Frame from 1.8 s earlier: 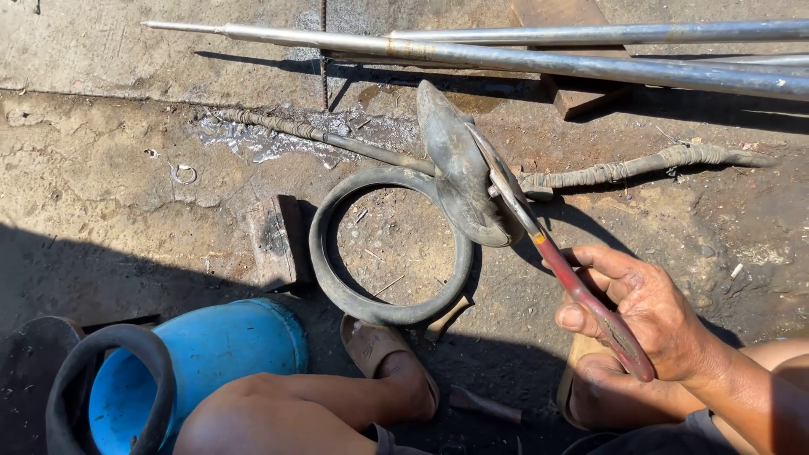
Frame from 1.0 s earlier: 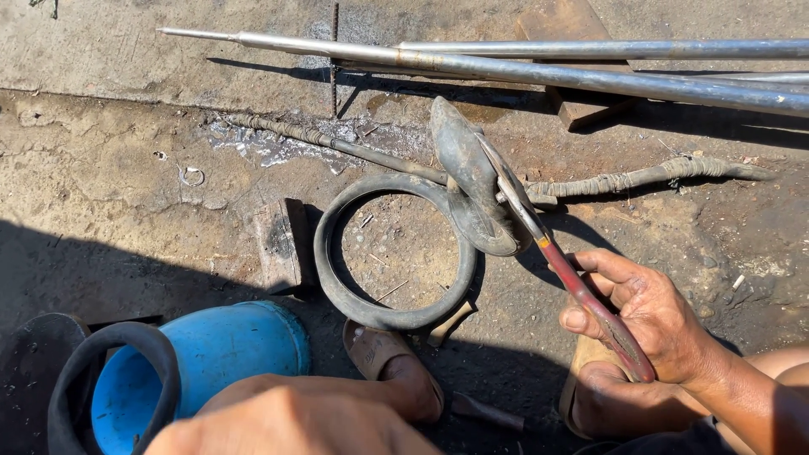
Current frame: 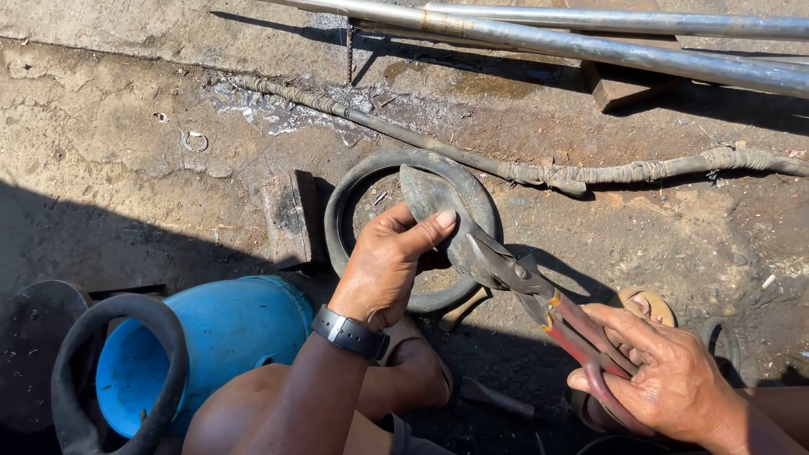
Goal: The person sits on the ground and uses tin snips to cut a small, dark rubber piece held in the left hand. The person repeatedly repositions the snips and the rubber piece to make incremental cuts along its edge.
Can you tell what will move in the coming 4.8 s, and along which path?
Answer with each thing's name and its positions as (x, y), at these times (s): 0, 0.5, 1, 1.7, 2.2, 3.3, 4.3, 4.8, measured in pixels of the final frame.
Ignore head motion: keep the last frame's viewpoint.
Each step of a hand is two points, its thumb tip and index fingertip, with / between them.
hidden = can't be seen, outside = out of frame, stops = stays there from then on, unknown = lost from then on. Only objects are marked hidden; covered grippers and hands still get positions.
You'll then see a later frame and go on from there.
red-handled tin snips: (551, 312) (562, 332) (554, 328) (558, 322) (555, 317) (558, 325) (549, 318) (591, 272)
dark rubber inner-tube piece: (455, 227) (452, 210) (441, 212) (450, 213) (449, 209) (453, 210) (428, 195) (439, 213)
left hand: (451, 219)/(455, 217) (467, 234)/(460, 228) (468, 236)/(460, 218) (475, 245)/(467, 218) (468, 238)/(460, 207) (477, 237)/(469, 218) (425, 199)/(416, 155) (439, 206)/(408, 157)
right hand: (575, 384)/(585, 312) (588, 405)/(571, 370) (576, 401)/(548, 342) (587, 396)/(561, 325) (576, 395)/(565, 320) (580, 398)/(556, 332) (577, 392)/(575, 318) (611, 350)/(581, 303)

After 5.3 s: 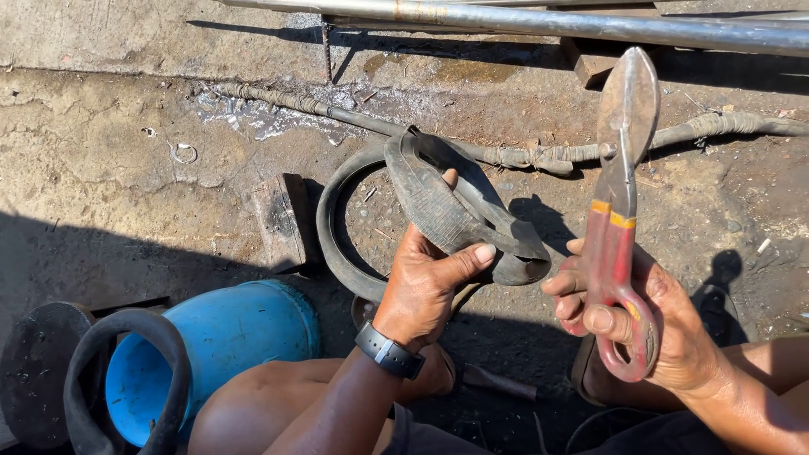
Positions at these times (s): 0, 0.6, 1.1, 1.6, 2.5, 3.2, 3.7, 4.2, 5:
red-handled tin snips: (614, 216) (563, 242) (557, 293) (549, 305) (547, 302) (548, 302) (543, 294) (554, 308) (549, 304)
dark rubber inner-tube piece: (458, 212) (488, 245) (419, 192) (415, 204) (423, 206) (430, 208) (416, 200) (430, 211) (429, 208)
left hand: (491, 252)/(454, 176) (480, 237)/(478, 240) (433, 216)/(430, 184) (426, 224)/(422, 190) (445, 231)/(435, 207) (456, 244)/(444, 212) (430, 226)/(422, 168) (447, 228)/(439, 216) (453, 230)/(442, 213)
right hand: (592, 318)/(574, 251) (553, 308)/(567, 252) (602, 366)/(559, 324) (596, 350)/(547, 325) (578, 369)/(550, 307) (584, 374)/(548, 310) (573, 372)/(558, 296) (588, 379)/(559, 306) (582, 372)/(557, 308)

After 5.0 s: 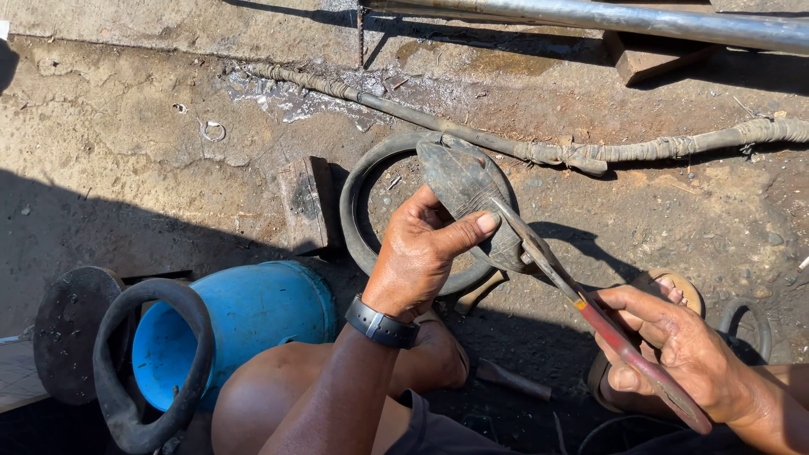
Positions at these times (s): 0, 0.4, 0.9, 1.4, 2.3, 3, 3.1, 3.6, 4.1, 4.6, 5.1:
dark rubber inner-tube piece: (470, 195) (466, 186) (470, 188) (464, 183) (454, 173) (465, 182) (470, 186) (467, 177) (474, 193) (468, 182) (469, 184)
left hand: (494, 219)/(483, 201) (473, 209)/(468, 176) (489, 217)/(480, 186) (487, 214)/(478, 182) (472, 200)/(458, 169) (489, 214)/(474, 177) (496, 218)/(483, 181) (466, 199)/(462, 168) (483, 206)/(471, 173) (481, 206)/(469, 171) (476, 204)/(465, 167)
right hand: (611, 375)/(588, 308) (611, 373)/(596, 297) (625, 383)/(593, 306) (615, 371)/(595, 294) (620, 378)/(603, 300) (622, 378)/(594, 301) (627, 379)/(593, 300) (619, 375)/(607, 293) (631, 382)/(600, 297) (626, 375)/(596, 300) (616, 368)/(601, 292)

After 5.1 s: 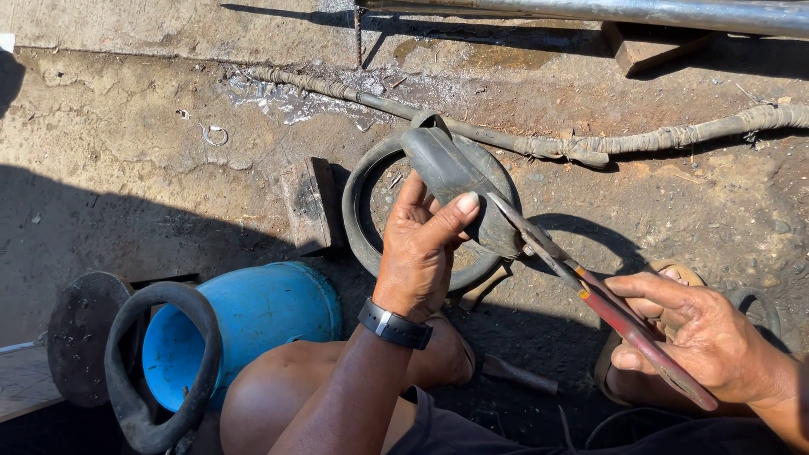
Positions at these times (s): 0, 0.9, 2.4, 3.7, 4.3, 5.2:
red-handled tin snips: (583, 283) (590, 295) (585, 291) (602, 315) (601, 330) (594, 323)
dark rubber inner-tube piece: (463, 182) (464, 183) (476, 191) (490, 195) (507, 215) (512, 217)
left hand: (470, 201)/(458, 165) (476, 203)/(464, 173) (490, 210)/(479, 187) (486, 202)/(489, 188) (506, 222)/(509, 206) (516, 230)/(518, 218)
right hand: (619, 363)/(602, 287) (637, 377)/(606, 288) (629, 364)/(593, 294) (639, 395)/(626, 321) (622, 361)/(590, 351) (629, 331)/(584, 332)

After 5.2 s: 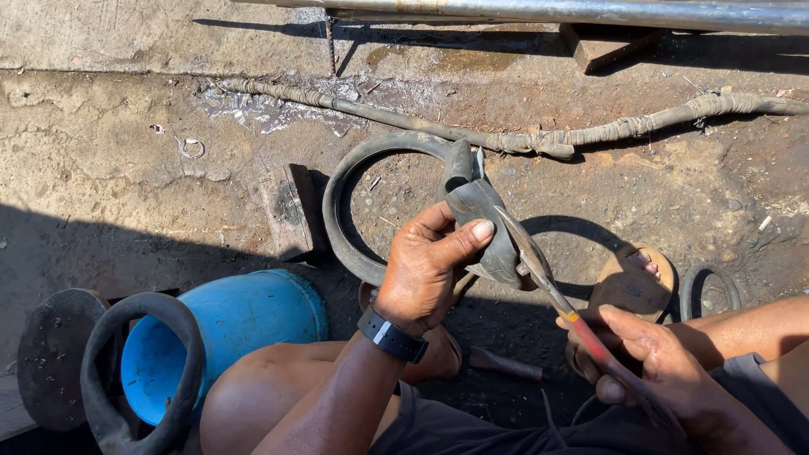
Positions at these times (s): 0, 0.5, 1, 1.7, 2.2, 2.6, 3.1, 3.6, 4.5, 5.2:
red-handled tin snips: (571, 317) (568, 315) (567, 318) (572, 310) (575, 303) (580, 274) (616, 157) (560, 166) (560, 163) (551, 157)
dark rubber inner-tube piece: (483, 217) (490, 225) (493, 226) (499, 225) (507, 229) (498, 222) (500, 211) (526, 227) (511, 219) (522, 230)
left hand: (488, 230)/(489, 218) (499, 242)/(503, 223) (480, 226)/(489, 233) (488, 223)/(487, 251) (498, 224)/(493, 254) (471, 209)/(472, 241) (503, 222)/(482, 253) (519, 233)/(505, 250) (479, 256)/(507, 243) (476, 215)/(469, 248)
right hand: (604, 322)/(563, 327) (599, 327)/(561, 330) (584, 384)/(572, 330) (590, 360)/(566, 334) (619, 308)/(565, 322) (601, 335)/(576, 303) (610, 248)/(611, 221) (551, 239)/(561, 221) (552, 240)/(561, 179) (550, 241)/(554, 202)

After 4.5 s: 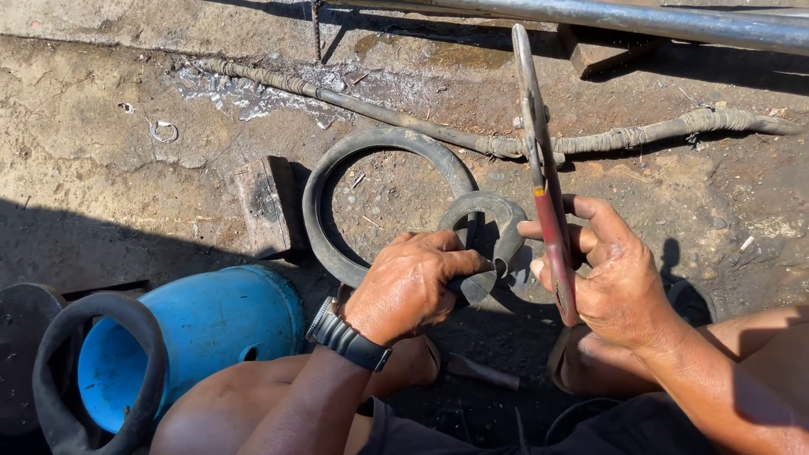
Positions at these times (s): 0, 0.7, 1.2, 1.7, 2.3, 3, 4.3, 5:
red-handled tin snips: (542, 190) (533, 180) (500, 218) (558, 165) (539, 311) (510, 325) (499, 321) (510, 314)
dark rubber inner-tube piece: (487, 246) (499, 256) (491, 277) (464, 222) (436, 219) (430, 210) (436, 217) (436, 216)
left hand: (451, 284)/(481, 272) (451, 238)/(442, 270) (473, 259)/(472, 275) (458, 230)/(463, 236) (417, 196)/(416, 215) (390, 192)/(399, 207) (405, 201)/(405, 216) (406, 200)/(404, 216)
right hand: (528, 271)/(542, 206) (527, 270)/(534, 226) (521, 293)/(522, 241) (542, 252)/(553, 211) (573, 404)/(532, 326) (545, 403)/(508, 356) (539, 405)/(488, 337) (567, 338)/(523, 310)

